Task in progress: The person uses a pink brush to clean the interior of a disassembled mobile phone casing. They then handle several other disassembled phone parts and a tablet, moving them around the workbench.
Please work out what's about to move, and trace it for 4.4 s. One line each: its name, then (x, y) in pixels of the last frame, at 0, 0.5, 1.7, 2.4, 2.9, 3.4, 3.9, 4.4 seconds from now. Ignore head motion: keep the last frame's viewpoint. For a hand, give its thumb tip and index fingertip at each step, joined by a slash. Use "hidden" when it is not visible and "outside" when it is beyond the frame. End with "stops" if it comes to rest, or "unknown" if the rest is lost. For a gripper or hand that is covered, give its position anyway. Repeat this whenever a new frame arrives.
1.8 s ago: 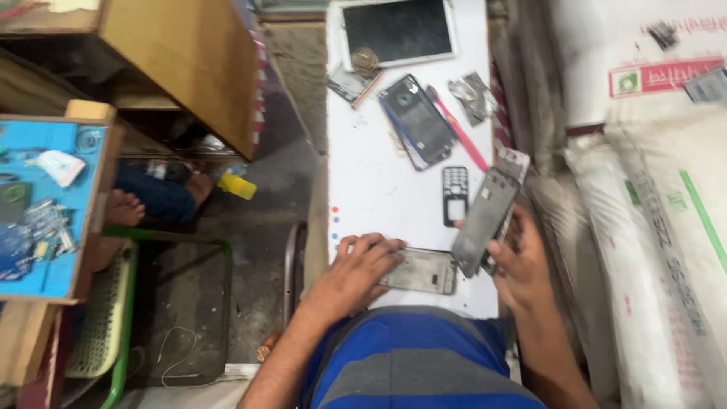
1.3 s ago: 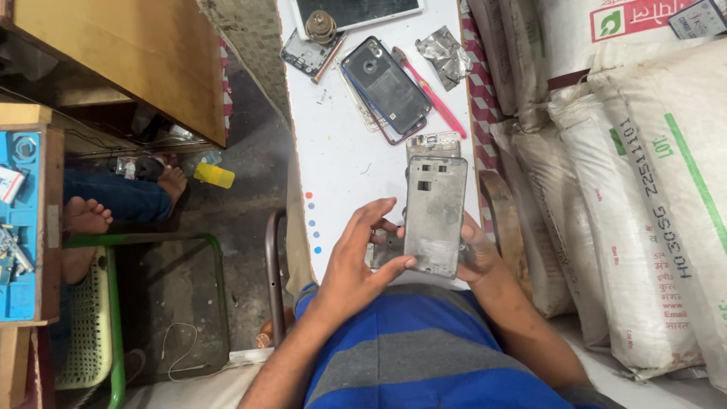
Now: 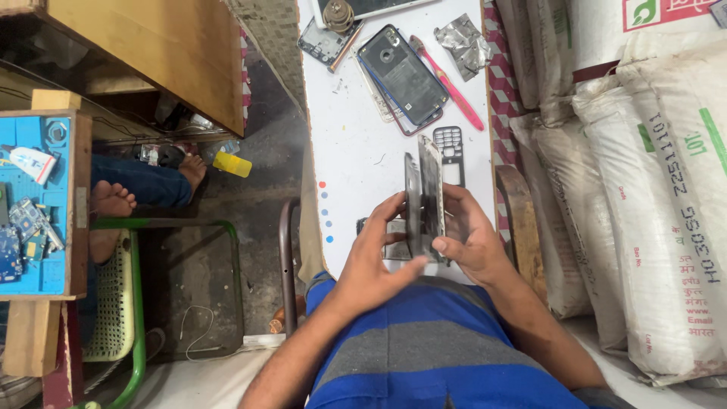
grey phone midframe with square cutouts: (413, 207) (382, 196) (342, 171) (340, 161) (338, 159) (348, 165) (360, 168) (355, 158)
white-edged phone frame: (432, 195) (444, 198) (371, 211) (366, 207) (365, 204) (369, 215) (378, 224) (375, 207)
black phone frame with metal plate and white label: hidden (446, 198) (452, 202) (471, 194) (469, 189) (471, 177) (427, 165) (432, 174)
small black plastic phone bracket: hidden hidden (427, 224) (462, 203) (456, 202) (443, 190) (408, 188) (403, 182)
left hand: (422, 262)/(398, 196) (381, 230)/(392, 191) (348, 225)/(367, 183) (343, 221)/(358, 179) (349, 217)/(361, 182) (351, 229)/(370, 190) (359, 237)/(379, 192) (361, 206)/(374, 180)
right hand: (439, 242)/(436, 189) (435, 237)/(450, 183) (473, 215)/(441, 188) (503, 200)/(453, 180) (471, 203)/(451, 175) (447, 197)/(452, 169) (414, 188)/(422, 163) (427, 186)/(428, 162)

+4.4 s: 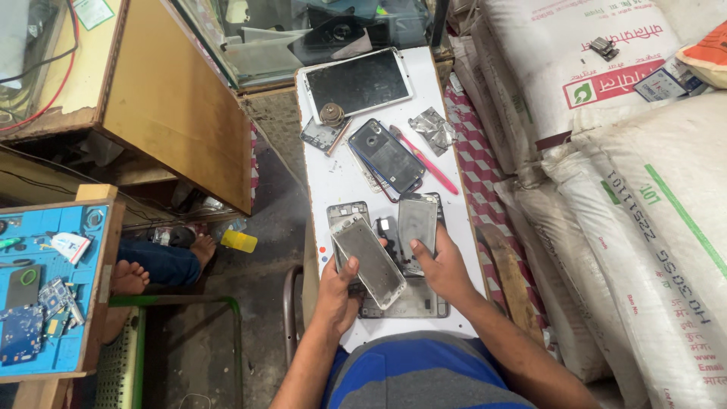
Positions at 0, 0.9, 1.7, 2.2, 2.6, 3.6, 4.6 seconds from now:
grey metal phone chassis: (409, 300) (409, 300) (409, 300) (409, 300) (368, 294) hidden hidden
grey phone midframe with square cutouts: (349, 220) (347, 199) (318, 204) (313, 208) (296, 220) (356, 260) (420, 269)
white-edged phone frame: (368, 261) (363, 239) (332, 240) (333, 251) (325, 256) (369, 286) (425, 289)
black phone frame with metal plate and white label: (417, 231) (467, 243) (416, 295) (396, 299) (402, 295) (387, 286) (432, 289)
small black plastic phone bracket: (387, 236) (374, 220) stops
left hand: (355, 259)/(367, 238) (345, 233)/(364, 214) (300, 241)/(328, 217) (307, 255)/(329, 226) (317, 266)/(319, 237) (380, 302)/(375, 265) (425, 316)/(401, 258)
right hand: (413, 241)/(413, 220) (461, 252)/(457, 234) (413, 331)/(410, 270) (411, 327)/(396, 274) (410, 322)/(402, 272) (395, 317)/(392, 273) (420, 322)/(422, 265)

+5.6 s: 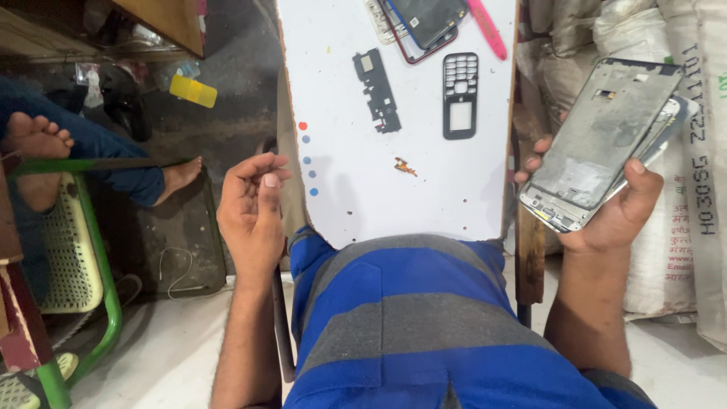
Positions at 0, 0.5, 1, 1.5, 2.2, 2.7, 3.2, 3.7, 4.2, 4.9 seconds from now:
grey phone midframe with square cutouts: (602, 134) (612, 118) (608, 121) (598, 128) (600, 129) (590, 132) (387, 195) (389, 209) (384, 207) (399, 170)
white-edged phone frame: (608, 165) (624, 148) (622, 148) (615, 151) (614, 155) (606, 160) (397, 204) (399, 211) (394, 209) (412, 176)
black phone frame with metal plate and white label: (659, 131) (671, 124) (660, 128) (654, 131) (655, 134) (643, 140) (431, 213) (422, 214) (417, 211) (446, 188)
left hand: (272, 176)/(269, 160) (289, 175)/(286, 164) (290, 174)/(289, 164) (287, 177)/(288, 167) (287, 179)/(290, 169) (290, 179)/(291, 171) (397, 264)/(363, 164) (413, 253)/(377, 171) (411, 251)/(390, 168) (413, 230)/(395, 109)
right hand: (637, 168)/(571, 129) (618, 163)/(567, 132) (614, 164)/(562, 131) (603, 166)/(561, 125) (598, 170)/(564, 122) (575, 179)/(548, 134) (424, 246)/(424, 169) (405, 254)/(412, 169) (398, 251)/(410, 165) (433, 224)/(447, 143)

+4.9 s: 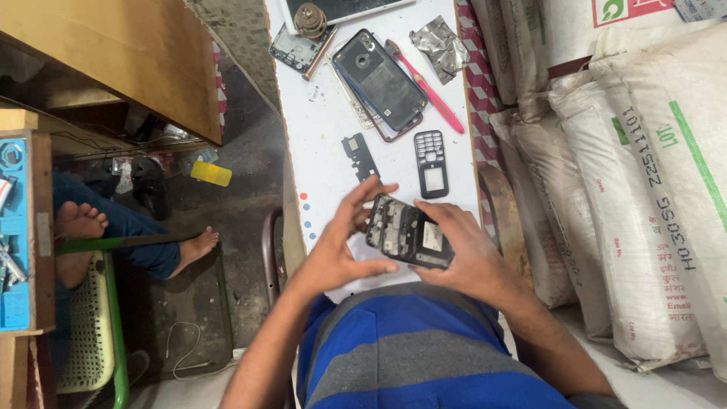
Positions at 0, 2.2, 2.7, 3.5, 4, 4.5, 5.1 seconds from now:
grey phone midframe with square cutouts: (384, 225) (392, 213) (394, 210) (532, 106) (497, 131) (502, 160) (503, 213)
white-edged phone frame: (394, 229) (402, 217) (404, 215) (545, 120) (507, 142) (517, 176) (526, 226)
black phone frame with metal plate and white label: (423, 237) (428, 225) (430, 223) (555, 110) (515, 137) (526, 171) (536, 216)
white tablet with open back: hidden hidden hidden (334, 42) (348, 164) (383, 217) (428, 229)
round brass weight: (309, 19) hidden hidden (457, 107) stops
right hand: (417, 270)/(419, 201) (422, 258)/(424, 192) (423, 255)/(425, 190) (528, 129)/(518, 111) (494, 156)/(494, 122) (501, 195)/(489, 165) (524, 230)/(489, 219)

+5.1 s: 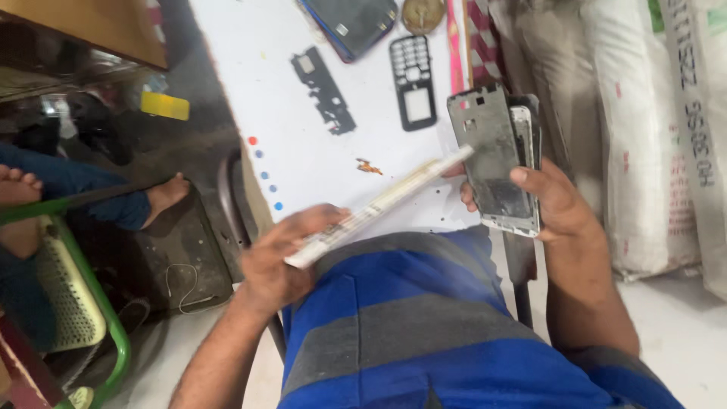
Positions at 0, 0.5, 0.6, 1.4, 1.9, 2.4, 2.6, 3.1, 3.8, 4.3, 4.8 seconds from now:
grey phone midframe with square cutouts: (488, 153) (492, 216) (487, 224) (493, 189) (478, 199) (476, 201) (483, 202) (515, 174) (542, 151) (562, 140) (565, 136)
white-edged phone frame: (517, 168) (514, 221) (511, 226) (525, 200) (503, 210) (499, 212) (505, 213) (542, 188) (570, 172) (586, 163) (592, 159)
black phone frame with metal plate and white label: (530, 153) (528, 218) (523, 224) (537, 182) (512, 195) (508, 197) (514, 201) (554, 165) (592, 143) (614, 130) (622, 128)
white tablet with open back: (381, 207) (333, 199) (329, 196) (389, 226) (374, 203) (376, 205) (376, 202) (373, 198) (366, 193) (365, 201) (365, 201)
left hand: (324, 254)/(314, 244) (284, 242)/(245, 244) (283, 239)/(244, 239) (343, 268)/(334, 276) (333, 244)/(345, 226) (324, 246)/(354, 224) (320, 247)/(353, 223) (321, 252)/(348, 225) (397, 225)/(407, 186) (329, 204)/(338, 178) (286, 217)/(284, 204)
right hand: (514, 176)/(472, 159) (524, 257)/(480, 200) (523, 263)/(479, 204) (526, 214)/(480, 188) (493, 222)/(467, 191) (486, 226)/(467, 197) (491, 224)/(473, 192) (527, 198)/(498, 168) (549, 180)/(517, 145) (567, 174)/(534, 134) (569, 173)/(538, 140)

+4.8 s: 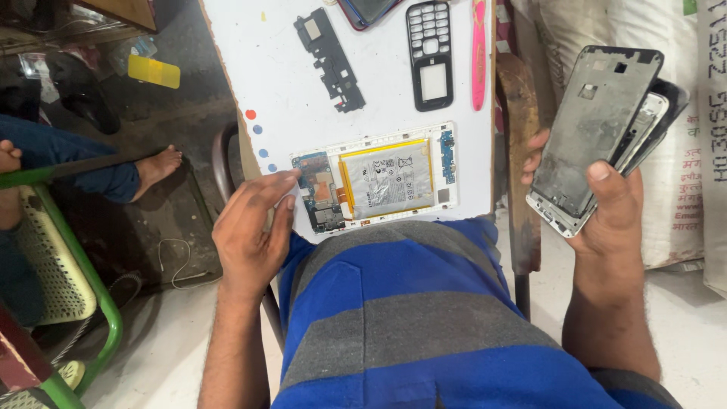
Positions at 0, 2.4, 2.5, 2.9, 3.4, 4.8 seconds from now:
small black plastic phone bracket: (329, 60) (329, 60) (329, 60) (337, 86) (413, 143) (464, 176)
left hand: (291, 193)/(290, 178) (351, 133)/(307, 33) (350, 133)/(306, 32) (353, 141)/(306, 28) (421, 212)/(399, 88) (415, 211)/(431, 156)

